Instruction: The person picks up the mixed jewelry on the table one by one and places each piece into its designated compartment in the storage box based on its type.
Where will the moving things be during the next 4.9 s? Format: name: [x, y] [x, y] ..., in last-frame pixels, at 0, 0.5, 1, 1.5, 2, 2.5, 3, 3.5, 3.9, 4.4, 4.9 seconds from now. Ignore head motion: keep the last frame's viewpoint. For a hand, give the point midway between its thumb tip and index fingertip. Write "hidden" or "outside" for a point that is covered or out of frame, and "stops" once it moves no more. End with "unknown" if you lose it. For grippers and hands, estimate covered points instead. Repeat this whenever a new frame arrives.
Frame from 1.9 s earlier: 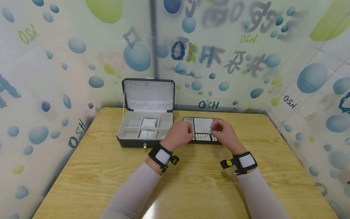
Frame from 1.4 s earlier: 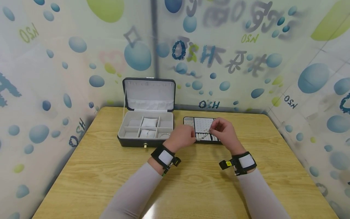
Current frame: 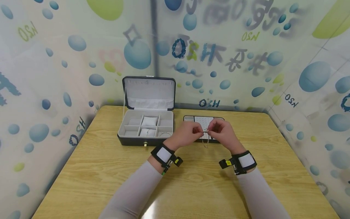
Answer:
thin silver necklace: [206, 137] [202, 137] [200, 137] [196, 137] [193, 136] [189, 133] [184, 127] [176, 124] [171, 122] [165, 121] [163, 120]
left hand: [200, 135] [195, 130] [194, 130] [192, 130] [191, 128] [187, 123] [181, 118] [174, 114] [171, 113] [165, 111] [163, 111]
right hand: [205, 130] [204, 130] [202, 131] [197, 134] [194, 136] [193, 136] [189, 134] [183, 119] [174, 109] [166, 106] [168, 106]

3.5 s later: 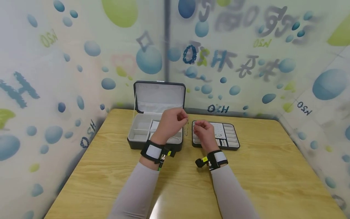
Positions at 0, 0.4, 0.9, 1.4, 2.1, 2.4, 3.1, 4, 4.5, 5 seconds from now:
thin silver necklace: [186, 129] [181, 126] [175, 126] [173, 125] [175, 125] [174, 125] [173, 125] [171, 120] [173, 107] [176, 103]
left hand: [185, 119] [181, 118] [176, 116] [174, 115] [173, 116] [172, 115] [172, 116] [168, 108] [169, 96] [173, 93]
right hand: [193, 124] [183, 114] [175, 110] [177, 111] [177, 108] [177, 109] stops

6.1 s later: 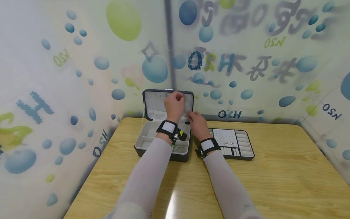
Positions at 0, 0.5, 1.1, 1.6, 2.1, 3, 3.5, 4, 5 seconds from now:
left hand: [181, 96] [182, 98] [180, 98] [182, 100] [179, 103] [181, 121] [190, 129] [204, 138] [205, 144]
right hand: [185, 116] [186, 117] [185, 117] [186, 117] [185, 116] [189, 118] [208, 121] [230, 128] [248, 140]

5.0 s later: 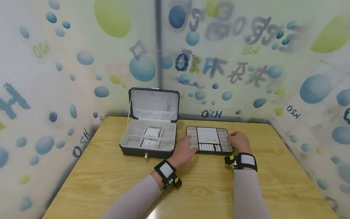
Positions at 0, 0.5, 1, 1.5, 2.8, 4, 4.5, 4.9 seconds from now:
black jewelry tray with white compartments: [209, 140] [208, 140] [209, 140] [210, 139] [211, 131] [201, 126] [195, 127] [188, 128]
left hand: [191, 141] [189, 142] [187, 142] [187, 142] [186, 133] [172, 124] [166, 126] [159, 128]
right hand: [228, 137] [226, 140] [227, 143] [228, 142] [231, 131] [221, 128] [216, 128] [209, 128]

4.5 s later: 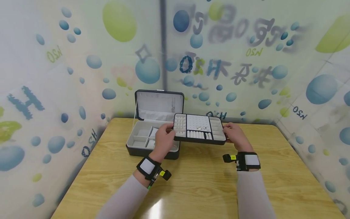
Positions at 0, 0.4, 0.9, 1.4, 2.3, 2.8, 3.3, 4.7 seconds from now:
black jewelry tray with white compartments: [199, 128] [192, 129] [188, 128] [186, 128] [178, 130] [173, 129] [166, 131] [156, 132]
left hand: [171, 127] [164, 128] [159, 127] [158, 126] [149, 130] [143, 129] [137, 131] [127, 129]
right hand: [220, 129] [213, 129] [209, 129] [208, 128] [200, 128] [194, 128] [187, 129] [175, 137]

